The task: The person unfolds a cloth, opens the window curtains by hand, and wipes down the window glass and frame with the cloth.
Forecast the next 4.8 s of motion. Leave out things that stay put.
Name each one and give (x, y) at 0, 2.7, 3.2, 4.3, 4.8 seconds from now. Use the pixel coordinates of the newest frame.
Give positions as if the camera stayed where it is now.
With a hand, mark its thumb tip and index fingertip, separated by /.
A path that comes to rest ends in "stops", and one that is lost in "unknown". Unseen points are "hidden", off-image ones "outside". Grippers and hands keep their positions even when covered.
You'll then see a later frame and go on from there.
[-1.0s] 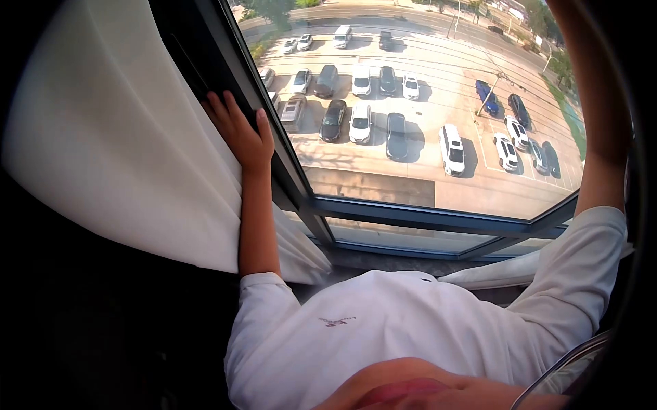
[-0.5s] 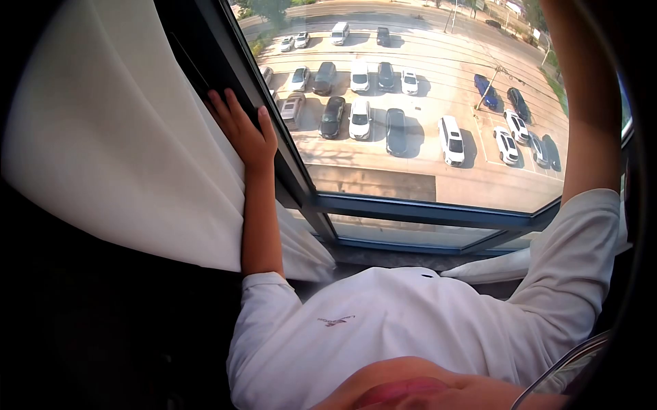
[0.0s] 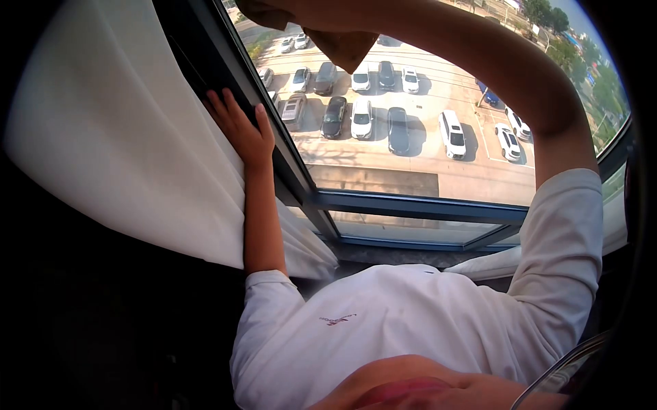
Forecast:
olive-yellow cleaning cloth: (318, 29) (331, 15) (333, 125) hidden hidden
right hand: (281, 4)/outside (324, 26)/(278, 2) (349, 143)/(319, 133) unknown

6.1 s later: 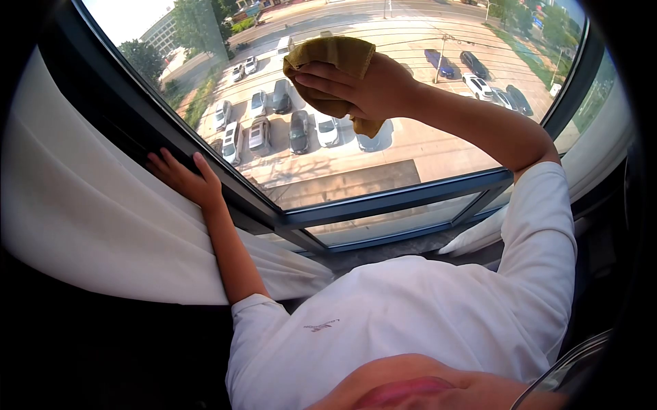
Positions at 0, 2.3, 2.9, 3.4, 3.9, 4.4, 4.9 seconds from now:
olive-yellow cleaning cloth: (331, 76) hidden (553, 12) (565, 31) (570, 45) (552, 35) (485, 22)

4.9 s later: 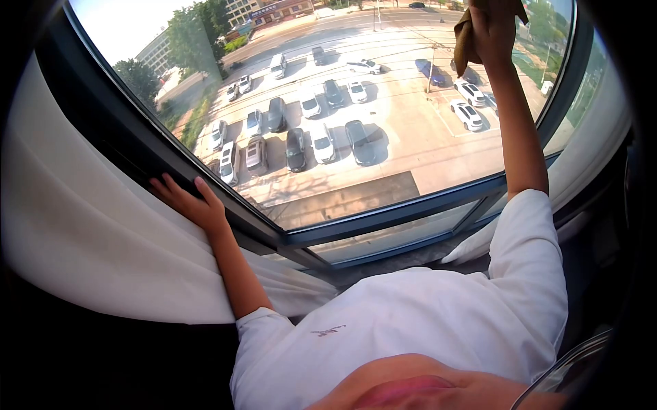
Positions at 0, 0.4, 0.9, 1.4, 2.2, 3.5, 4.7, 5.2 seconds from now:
olive-yellow cleaning cloth: (480, 26) (405, 43) (430, 43) (526, 43) (547, 62) (462, 75) (549, 92) (530, 116)
right hand: (476, 2)/outside (387, 52)/(380, 5) (417, 49)/(408, 13) (518, 36)/(524, 5) (545, 47)/(553, 33) (447, 80)/(445, 51) (549, 77)/(559, 68) (531, 103)/(543, 94)

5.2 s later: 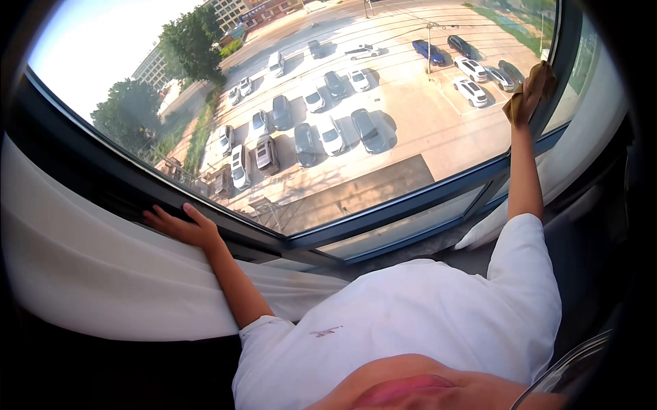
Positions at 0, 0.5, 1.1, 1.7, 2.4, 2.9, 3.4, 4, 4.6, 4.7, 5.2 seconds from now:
olive-yellow cleaning cloth: (529, 92) (480, 109) (282, 165) (254, 210) (313, 220) (375, 178) (479, 143) (497, 162) (481, 167) (472, 171) (428, 175)
right hand: (527, 77)/(540, 66) (468, 100)/(486, 80) (295, 176)/(262, 173) (269, 214)/(247, 218) (312, 229)/(309, 224) (375, 188)/(361, 175) (478, 136)/(493, 122) (502, 151)/(508, 147) (486, 156)/(497, 156) (477, 159)/(490, 158) (420, 172)/(437, 158)

